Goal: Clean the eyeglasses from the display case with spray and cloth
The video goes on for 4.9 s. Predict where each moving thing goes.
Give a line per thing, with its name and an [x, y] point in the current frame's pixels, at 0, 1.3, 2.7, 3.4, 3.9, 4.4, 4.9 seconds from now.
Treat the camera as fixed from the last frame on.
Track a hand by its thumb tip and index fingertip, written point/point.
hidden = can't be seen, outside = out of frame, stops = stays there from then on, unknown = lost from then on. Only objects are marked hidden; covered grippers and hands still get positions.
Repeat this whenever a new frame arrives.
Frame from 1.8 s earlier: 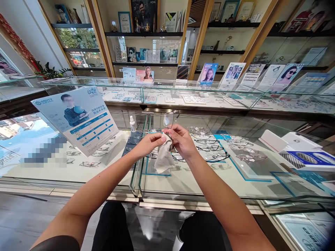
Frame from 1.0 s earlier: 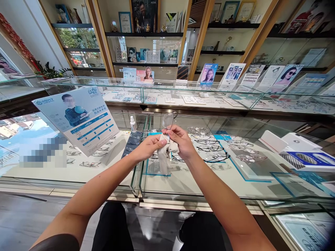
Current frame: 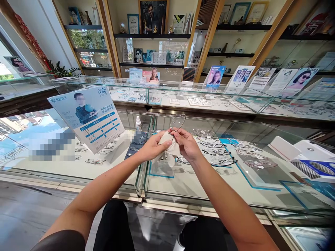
beige cleaning cloth: [169, 147] [164, 151] [162, 151] [167, 150] [158, 142] stops
black half-rim eyeglasses: [173, 131] [172, 133] [173, 133] [171, 134] [170, 139] stops
left hand: [173, 141]/[174, 139] [170, 138]/[170, 141] [170, 140]/[170, 141] [168, 138]/[168, 143] [160, 126]/[165, 135] [166, 135]/[165, 135] [166, 134]/[167, 135]
right hand: [174, 133]/[172, 134] [172, 136]/[170, 136] [173, 137]/[170, 138] [173, 136]/[171, 137] [169, 138]/[169, 141] [166, 142]/[166, 146] [169, 140]/[169, 145]

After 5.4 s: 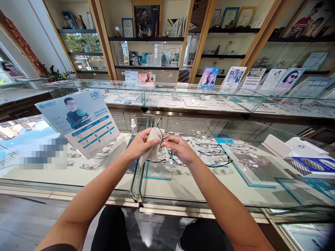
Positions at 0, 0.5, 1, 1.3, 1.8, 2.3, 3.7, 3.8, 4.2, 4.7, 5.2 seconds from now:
beige cleaning cloth: [151, 145] [151, 160] [151, 159] [156, 148] [155, 150] [145, 140] [124, 91] [125, 93] [133, 91] [133, 95] [133, 94]
black half-rim eyeglasses: [163, 141] [161, 141] [160, 140] [162, 139] [161, 137] [162, 135] [178, 67] [178, 69] [177, 76] [174, 78] [172, 79]
left hand: [161, 140]/[160, 136] [158, 136]/[155, 142] [159, 137]/[154, 142] [160, 140]/[159, 137] [150, 129]/[151, 132] [162, 145]/[154, 120] [164, 82]/[127, 47] [165, 86]/[130, 53] [166, 92]/[141, 62] [163, 94]/[145, 68] [161, 92]/[145, 69]
right hand: [162, 143]/[163, 146] [161, 146]/[160, 150] [161, 147]/[160, 152] [164, 143]/[163, 148] [163, 141]/[163, 148] [168, 140]/[168, 147] [204, 95]/[236, 51] [200, 98]/[232, 56] [201, 92]/[217, 64] [199, 91]/[208, 64] [194, 93]/[205, 68]

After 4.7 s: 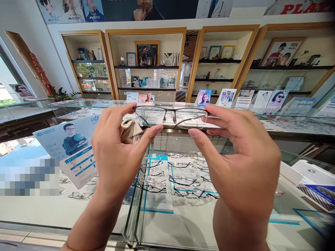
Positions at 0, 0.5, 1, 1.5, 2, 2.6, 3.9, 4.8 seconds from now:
beige cleaning cloth: [130, 131] [131, 129] [133, 129] [135, 129] [130, 131] [134, 129] [135, 125] [139, 127]
black half-rim eyeglasses: [171, 116] [169, 116] [170, 118] [171, 118] [167, 119] [171, 118] [175, 111] [175, 113]
left hand: [161, 129]/[143, 107] [158, 127]/[144, 106] [160, 127]/[144, 112] [159, 127]/[146, 110] [165, 131]/[141, 114] [163, 128]/[149, 109] [162, 119]/[141, 96] [169, 124]/[141, 98]
right hand: [196, 129]/[202, 107] [191, 129]/[199, 108] [190, 131]/[198, 109] [194, 130]/[199, 108] [189, 131]/[189, 110] [194, 131]/[192, 111] [219, 116]/[215, 110] [219, 109]/[214, 109]

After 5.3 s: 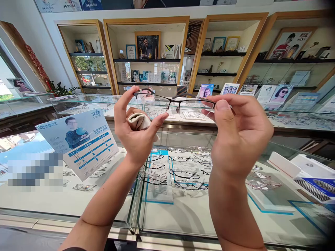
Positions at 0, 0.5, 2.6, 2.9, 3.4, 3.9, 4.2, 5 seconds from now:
beige cleaning cloth: [139, 122] [141, 119] [142, 158] [144, 157] [136, 137] [146, 149] stops
black half-rim eyeglasses: [175, 104] [173, 103] [160, 130] [162, 135] [190, 120] [187, 140] [182, 148] [184, 167]
left hand: [169, 117]/[137, 89] [166, 114]/[141, 90] [160, 114]/[167, 123] [169, 121]/[170, 131] [146, 125]/[145, 128] [149, 148]/[149, 149] [152, 148]/[151, 149] [152, 148]/[151, 150]
right hand: [218, 102]/[214, 101] [216, 103]/[209, 101] [168, 131]/[163, 121] [167, 137]/[166, 135] [185, 128]/[190, 129] [185, 144]/[187, 144] [183, 149]/[183, 153] [184, 165]/[185, 170]

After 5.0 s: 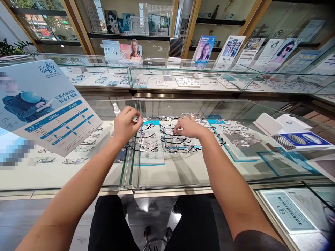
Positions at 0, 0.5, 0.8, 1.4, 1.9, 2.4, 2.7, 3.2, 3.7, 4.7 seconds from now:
beige cleaning cloth: [135, 120] [135, 120] [135, 120] [135, 120] [136, 120] [133, 119] [135, 138] [134, 141] [136, 139] [138, 135]
thin round-rim eyeglasses: [172, 127] [172, 127] [172, 127] [172, 127] [172, 126] [165, 116] [155, 123] [153, 128] stops
left hand: [139, 116]/[139, 119] [139, 116]/[138, 119] [139, 116]/[138, 119] [139, 117]/[138, 119] [140, 117]/[139, 119] [142, 117]/[141, 119] [148, 122]/[146, 123] [152, 124]/[149, 126] [155, 125]/[150, 125] [155, 126]/[150, 125]
right hand: [175, 132]/[176, 137] [176, 130]/[176, 133] [176, 123]/[175, 124] [175, 124]/[175, 127] [175, 125]/[173, 126] [167, 117]/[167, 117] [159, 122]/[160, 122] [157, 127]/[156, 126] [155, 128]/[152, 129] [153, 128]/[157, 130]

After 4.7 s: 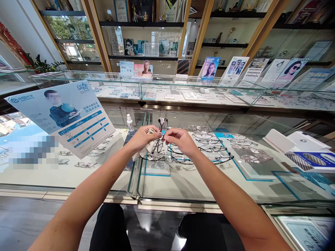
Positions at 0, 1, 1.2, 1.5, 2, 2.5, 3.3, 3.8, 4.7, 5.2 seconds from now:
beige cleaning cloth: [148, 143] [148, 141] [149, 141] [141, 146] [138, 146] [145, 151] [145, 144] [144, 143] [117, 118] [117, 120]
thin round-rim eyeglasses: [161, 136] [163, 137] [163, 137] [163, 137] [163, 136] [166, 136] [165, 127] [162, 126] [188, 116] [188, 116]
left hand: [164, 136]/[159, 134] [165, 135]/[160, 135] [165, 135]/[160, 135] [156, 130]/[152, 132] [151, 127]/[148, 130] [162, 131]/[162, 133] [155, 125]/[154, 129] [153, 123]/[150, 126] [125, 114]/[125, 116] [125, 119]/[125, 120]
right hand: [163, 138]/[165, 139] [162, 138]/[167, 139] [165, 137]/[169, 139] [169, 138]/[171, 139] [170, 141]/[170, 143] [170, 135]/[171, 137] [173, 128]/[173, 130] [172, 125]/[172, 126] [192, 115]/[194, 115] [192, 115]/[194, 115]

